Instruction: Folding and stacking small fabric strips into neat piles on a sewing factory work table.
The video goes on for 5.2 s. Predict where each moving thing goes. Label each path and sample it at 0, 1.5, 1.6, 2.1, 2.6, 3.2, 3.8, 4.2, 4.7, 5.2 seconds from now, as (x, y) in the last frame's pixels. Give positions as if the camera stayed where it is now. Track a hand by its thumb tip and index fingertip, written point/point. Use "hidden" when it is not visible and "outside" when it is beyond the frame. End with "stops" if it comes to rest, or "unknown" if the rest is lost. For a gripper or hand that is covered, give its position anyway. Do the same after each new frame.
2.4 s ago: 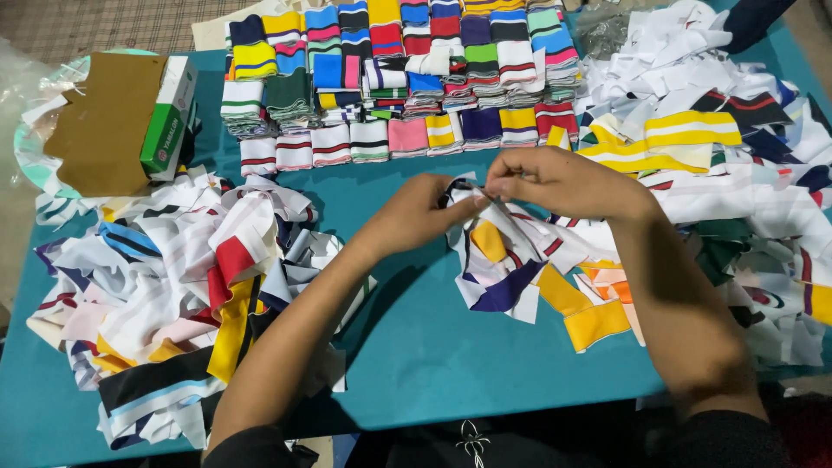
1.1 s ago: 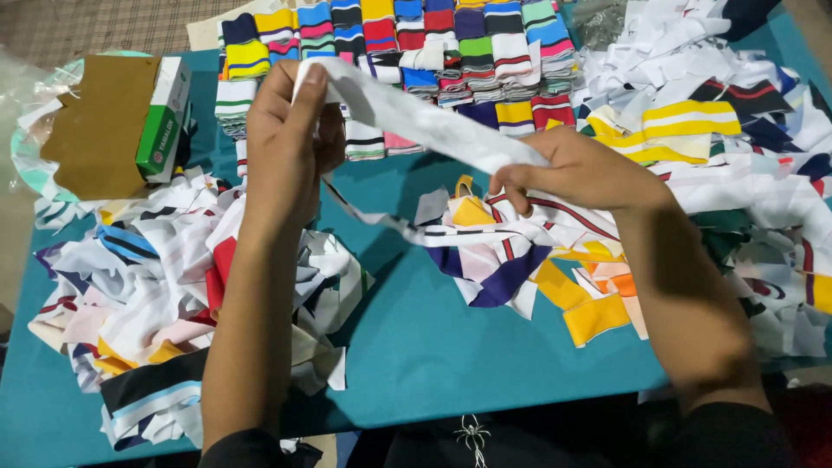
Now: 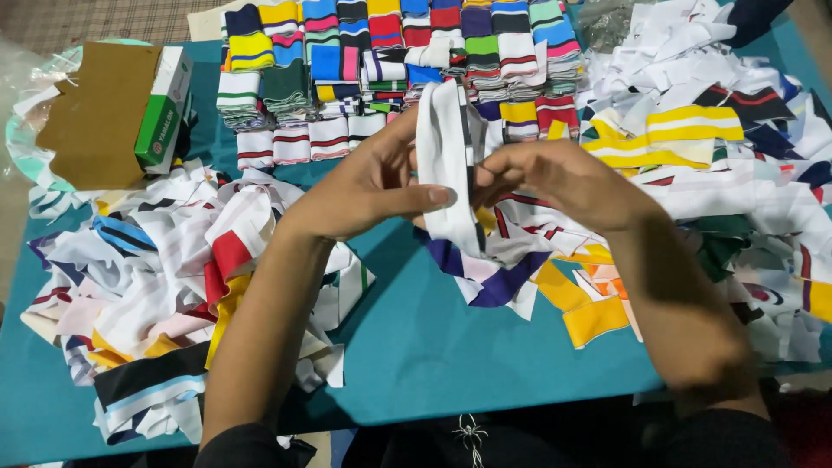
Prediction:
long white fabric strip with black edge stripe: (446, 162) (484, 178) (487, 174) (426, 169) (375, 176) (379, 189) (373, 222) (385, 231) (421, 231) (426, 233)
bunch of white, maroon-striped and purple fabric strips: (507, 252) (507, 252) (507, 252) (504, 254) (573, 232) (562, 244) (602, 219) (573, 227) stops
left hand: (446, 200)/(464, 107) (421, 208)/(420, 145) (470, 219)/(482, 150) (431, 136)/(440, 139) (379, 136)/(385, 143) (364, 121)/(368, 147) (368, 140)/(384, 151) (392, 171)/(402, 154) (448, 126)/(449, 94) (452, 132)/(448, 138)
right hand: (526, 165)/(473, 187) (532, 162)/(501, 161) (517, 166)/(484, 159) (465, 284)/(435, 233) (557, 186)/(571, 166) (479, 212)/(474, 217) (603, 177)/(611, 164) (525, 161)/(538, 122) (458, 116)/(462, 141) (457, 142)/(451, 144)

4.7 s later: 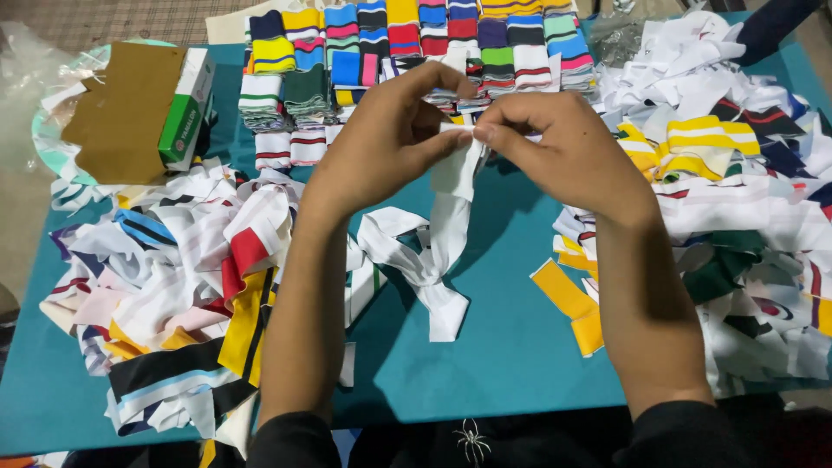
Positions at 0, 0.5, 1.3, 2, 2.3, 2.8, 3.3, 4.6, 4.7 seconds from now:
long white fabric strip with black edge stripe: (439, 234) (443, 237) (445, 229) (448, 227) (447, 225) (479, 174) (508, 148) (471, 293) (467, 294)
left hand: (471, 134)/(474, 103) (473, 140)/(468, 146) (469, 152)/(466, 141) (436, 138)/(467, 142) (465, 145)/(467, 139) (491, 183)/(482, 180) (497, 198)/(494, 172) (471, 197)/(476, 190) (461, 180)/(468, 185)
right hand: (480, 125)/(482, 149) (477, 150)/(470, 152) (473, 137)/(466, 129) (486, 132)/(477, 128) (486, 118)/(475, 99) (524, 82)/(527, 69) (622, 32)/(632, 17) (481, 167)/(479, 160) (479, 170)/(477, 164)

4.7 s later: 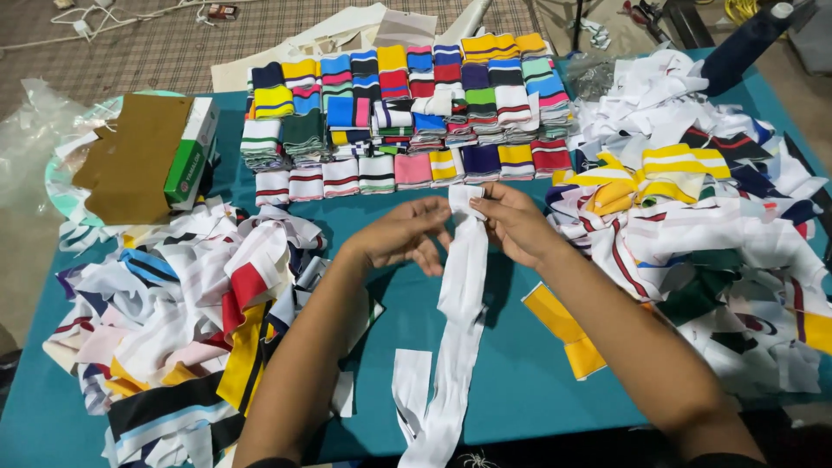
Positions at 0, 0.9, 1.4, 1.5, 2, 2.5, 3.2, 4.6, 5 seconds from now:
left hand: (449, 209)/(457, 213) (457, 218)/(453, 210) (450, 215)/(452, 204) (446, 215)/(449, 205) (450, 225)/(455, 211) (450, 222)/(452, 189) (452, 209)/(452, 207) (453, 219)/(458, 203) (455, 210)/(460, 212)
right hand: (466, 199)/(464, 193) (456, 208)/(459, 204) (457, 216)/(455, 209) (459, 216)/(456, 206) (472, 209)/(461, 202) (462, 210)/(460, 204) (458, 214)/(457, 216) (464, 207)/(456, 195) (468, 198)/(464, 196)

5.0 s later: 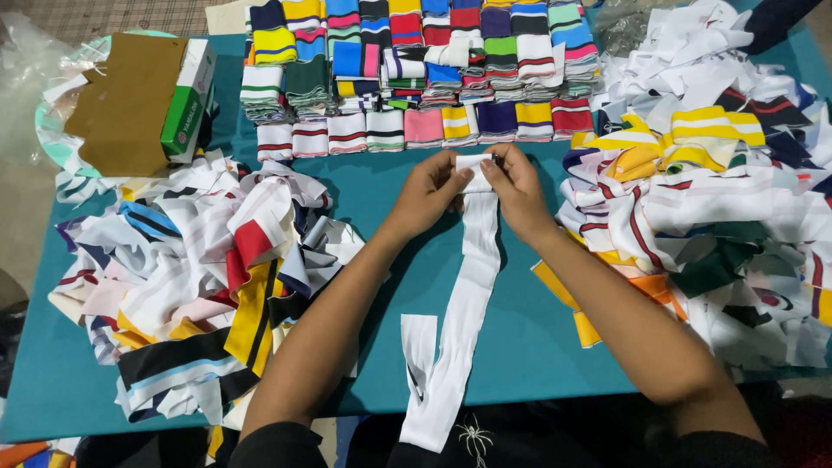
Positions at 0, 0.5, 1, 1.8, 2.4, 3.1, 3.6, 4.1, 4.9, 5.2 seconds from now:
long white fabric strip with black edge stripe: (469, 289) (472, 286) (473, 278) (468, 283) (461, 277) (464, 266) (458, 269) (463, 260) (463, 258) (464, 251)
right hand: (483, 159)/(479, 157) (483, 163)/(477, 169) (480, 162)/(477, 157) (490, 160)/(478, 147) (475, 168)/(471, 161) (480, 166)/(477, 155) (493, 163)/(479, 153) (479, 166)/(476, 159) (490, 175)/(479, 169) (492, 165)/(476, 145)

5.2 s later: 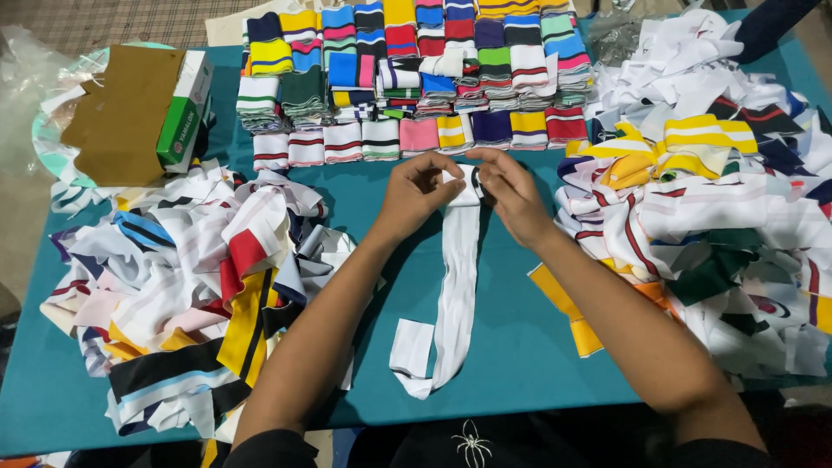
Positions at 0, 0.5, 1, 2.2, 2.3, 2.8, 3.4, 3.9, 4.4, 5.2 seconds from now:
long white fabric strip with black edge stripe: (459, 260) (460, 259) (462, 250) (456, 247) (456, 244) (461, 238) (460, 234) (453, 237) (459, 228) (454, 219)
right hand: (486, 174)/(470, 154) (471, 173)/(466, 173) (470, 170)/(464, 173) (486, 169)/(470, 153) (472, 176)/(466, 162) (465, 179)/(457, 170) (473, 179)/(472, 162) (489, 186)/(471, 168) (474, 178)/(466, 170) (484, 181)/(475, 171)

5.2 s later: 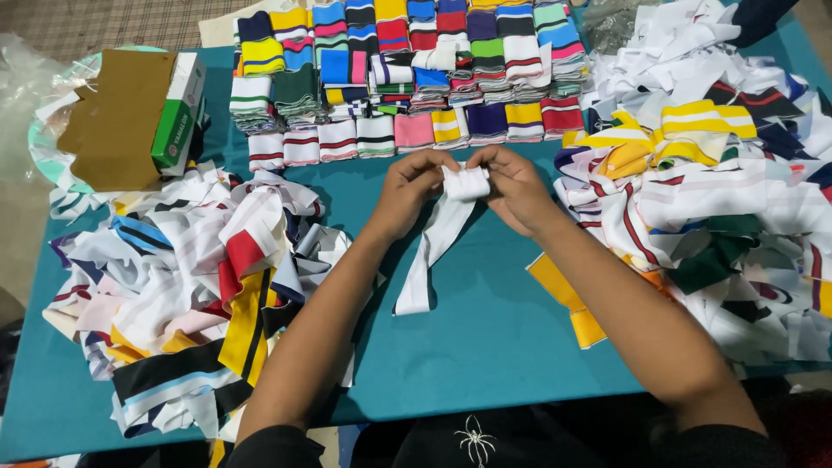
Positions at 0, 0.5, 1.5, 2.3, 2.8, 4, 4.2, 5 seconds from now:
long white fabric strip with black edge stripe: (451, 214) (455, 208) (455, 193) (456, 177) (454, 165) (449, 159) (456, 172) (457, 183)
left hand: (446, 168)/(458, 163) (459, 177)/(461, 163) (458, 174)/(458, 164) (461, 168)/(468, 148) (453, 166)/(452, 125) (440, 148)/(453, 102) (452, 165)/(471, 114) (438, 170)/(458, 155)
right hand: (480, 175)/(471, 166) (480, 154)/(463, 143) (468, 168)/(466, 163) (471, 182)/(479, 123) (461, 186)/(475, 129) (477, 172)/(463, 192) (488, 170)/(468, 162) (483, 169)/(474, 162)

